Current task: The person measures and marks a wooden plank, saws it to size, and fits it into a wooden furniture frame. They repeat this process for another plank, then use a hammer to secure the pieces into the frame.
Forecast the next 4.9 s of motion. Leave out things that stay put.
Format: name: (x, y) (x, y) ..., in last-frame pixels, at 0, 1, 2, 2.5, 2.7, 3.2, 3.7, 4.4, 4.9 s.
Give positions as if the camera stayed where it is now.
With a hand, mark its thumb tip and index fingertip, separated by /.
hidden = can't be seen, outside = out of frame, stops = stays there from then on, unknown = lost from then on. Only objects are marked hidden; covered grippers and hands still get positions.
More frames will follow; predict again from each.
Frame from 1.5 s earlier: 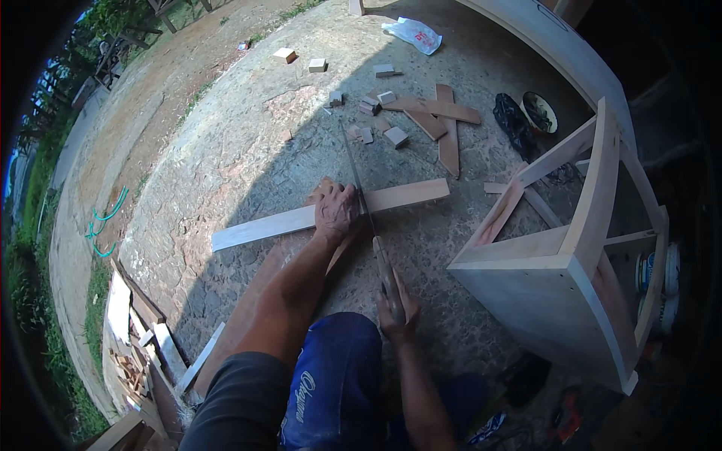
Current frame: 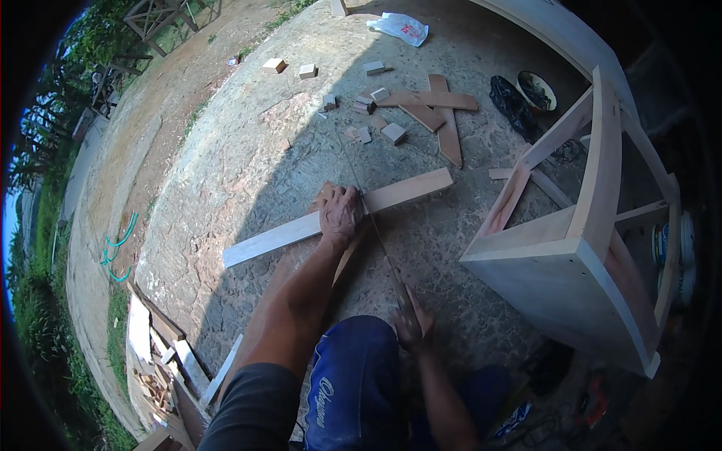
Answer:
long pale wooden plank: (296, 231) (292, 232) (264, 412) (478, 397) (440, 428) (455, 407) (458, 384) (467, 361) (456, 372)
hand saw: (384, 250) (386, 243) (418, 252) (416, 233) stops
left hand: (358, 204)/(352, 198) (360, 202)/(354, 196) (377, 301)/(390, 272) (446, 382)/(468, 356) (407, 414)/(418, 396) (439, 425)/(444, 408) (465, 388)/(453, 375) (484, 356)/(461, 357) (468, 368)/(454, 366)
right hand: (398, 318)/(407, 292) (401, 306)/(412, 283) (460, 343)/(474, 321) (488, 419)/(517, 402) (457, 425)/(465, 416) (498, 410)/(523, 405) outside outside (498, 406)/(501, 403)

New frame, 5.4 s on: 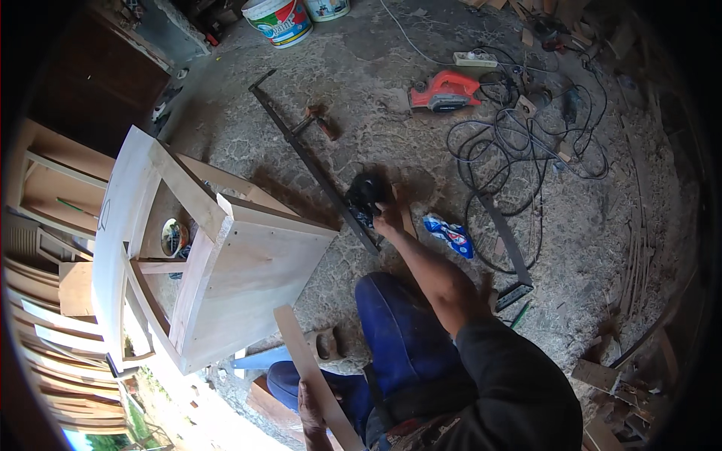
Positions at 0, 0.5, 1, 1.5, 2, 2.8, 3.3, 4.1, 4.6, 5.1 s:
long pale wooden plank: (314, 381) (321, 364) (282, 375) (235, 426) (206, 450) (215, 442) (224, 450) (222, 436) stops
flat wooden glue stick: (405, 214) (402, 201) (412, 188) (273, 319) outside outside outside (172, 425) (176, 410) (198, 445)
left hand: (299, 383)/(322, 381) (304, 370)/(328, 365) (283, 394)/(287, 370) (217, 429)/(201, 399) outside/(195, 439) outside/(206, 427) (228, 431)/(193, 428) (220, 446)/(224, 420) (216, 447)/(221, 423) (211, 445)/(211, 418)
right hand: (370, 218)/(374, 205) (405, 214)/(421, 205) (414, 183)/(413, 174) (272, 289)/(261, 266) outside/(197, 441) (240, 450)/outside (191, 420)/(167, 431) (213, 411)/(178, 412) (221, 406)/(183, 401) (245, 433)/(214, 431)

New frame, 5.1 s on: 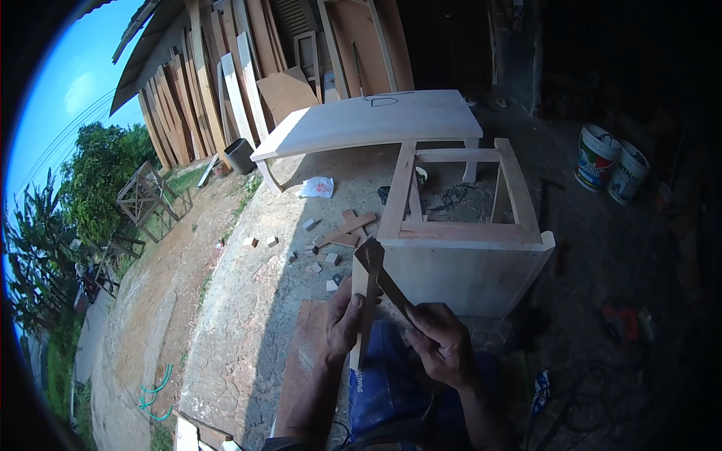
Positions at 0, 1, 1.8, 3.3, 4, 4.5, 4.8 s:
long pale wooden plank: (363, 299) (345, 284) (374, 264) (384, 292) (389, 293) (394, 290) (395, 293)
flat wooden glue stick: (389, 286) (443, 302) (486, 273) (462, 240) (410, 298) (417, 287) (402, 292)
left hand: (361, 295)/(378, 286) (333, 283)/(348, 268) (326, 291)/(309, 272) (352, 333)/(335, 315) (378, 327)/(349, 305) (391, 324)/(377, 308) (395, 320)/(379, 303)
right hand: (412, 326)/(407, 298) (456, 298)/(438, 277) (485, 275)/(485, 253) (475, 253)/(459, 236) (444, 309)/(427, 291) (442, 308)/(429, 287) (430, 321)/(412, 300)

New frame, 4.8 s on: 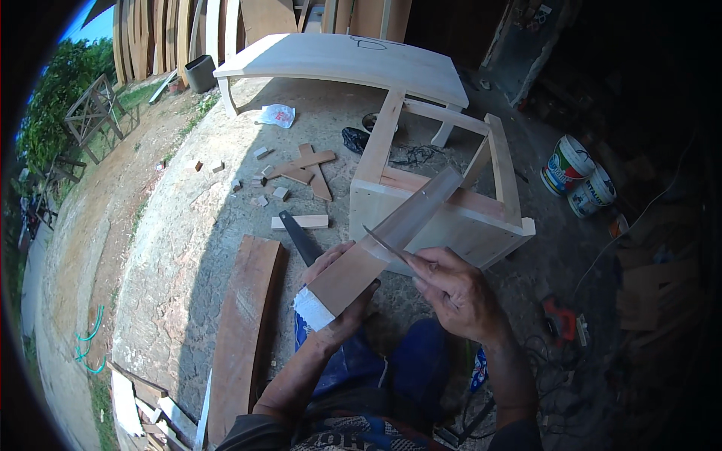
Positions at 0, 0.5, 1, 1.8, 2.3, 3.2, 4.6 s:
long pale wooden plank: (378, 248) (385, 248) (386, 245) (388, 244) (382, 242) (366, 246) (352, 236)
flat wooden glue stick: (391, 249) (406, 256) (367, 293) (351, 341) (388, 285) (456, 192) (459, 191)
left hand: (374, 280)/(358, 256) (385, 279)/(373, 257) (390, 278)/(374, 253) (391, 276)/(378, 256) (380, 276)/(365, 256) (336, 301)/(298, 266) (296, 282)/(278, 258)
right hand: (419, 287)/(404, 260) (429, 293)/(419, 264) (401, 334)/(385, 306) (394, 365)/(376, 338) (412, 328)/(403, 300) (456, 221)/(454, 200) (457, 225)/(451, 204)

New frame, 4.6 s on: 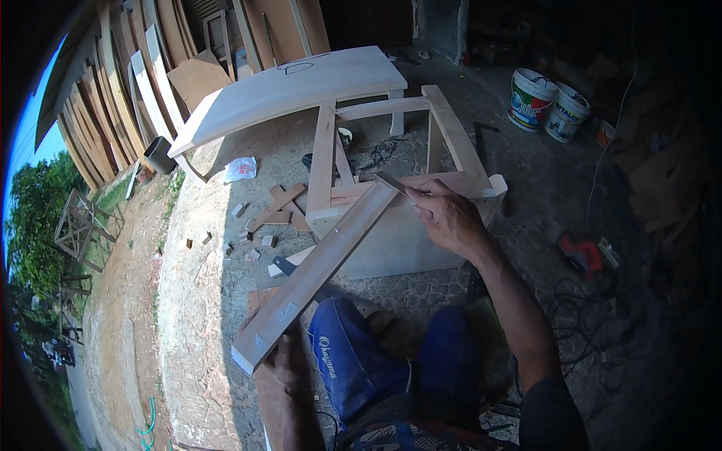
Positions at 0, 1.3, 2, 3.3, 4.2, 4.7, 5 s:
long pale wooden plank: (322, 267) (178, 272) (343, 167) (413, 191) stops
flat wooden glue stick: (398, 187) (418, 312) (406, 329) stops
left hand: (285, 327)/(265, 311) (192, 288)/(160, 260) (380, 172)/(396, 125) (454, 202)/(472, 179) (326, 213)/(338, 177) (315, 223)/(329, 195) (311, 223)/(324, 198)
right hand: (417, 218)/(404, 199) (415, 298)/(413, 290) (429, 315)/(434, 302) (433, 309)/(437, 300) (496, 202)/(487, 171) stops

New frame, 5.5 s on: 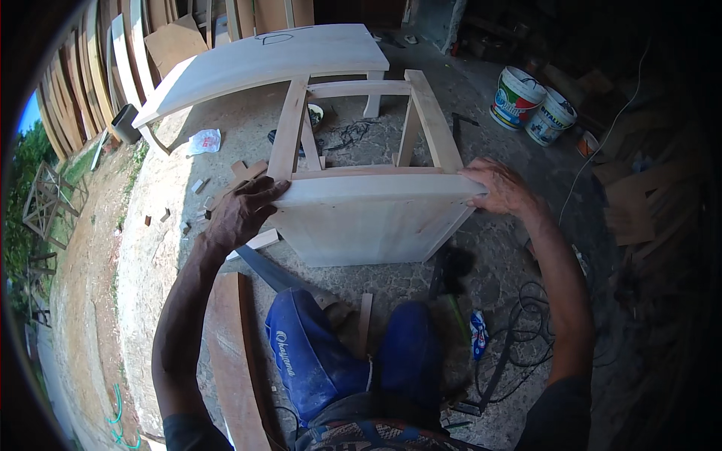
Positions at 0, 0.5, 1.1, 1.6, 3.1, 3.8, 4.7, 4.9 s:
left hand: (271, 212)/(288, 183) (219, 260)/(202, 248) (230, 310)/(212, 301) (249, 333)/(247, 325) (467, 265)/(479, 261) (415, 325)/(422, 316) (402, 292)/(416, 293) (396, 277)/(421, 279)
right hand: (473, 204)/(465, 176) (418, 244)/(409, 202) (401, 313)/(401, 302) (445, 281)/(461, 268) (446, 256)/(445, 259) (453, 271)/(452, 275) (458, 294)/(456, 293) (419, 300)/(416, 293)

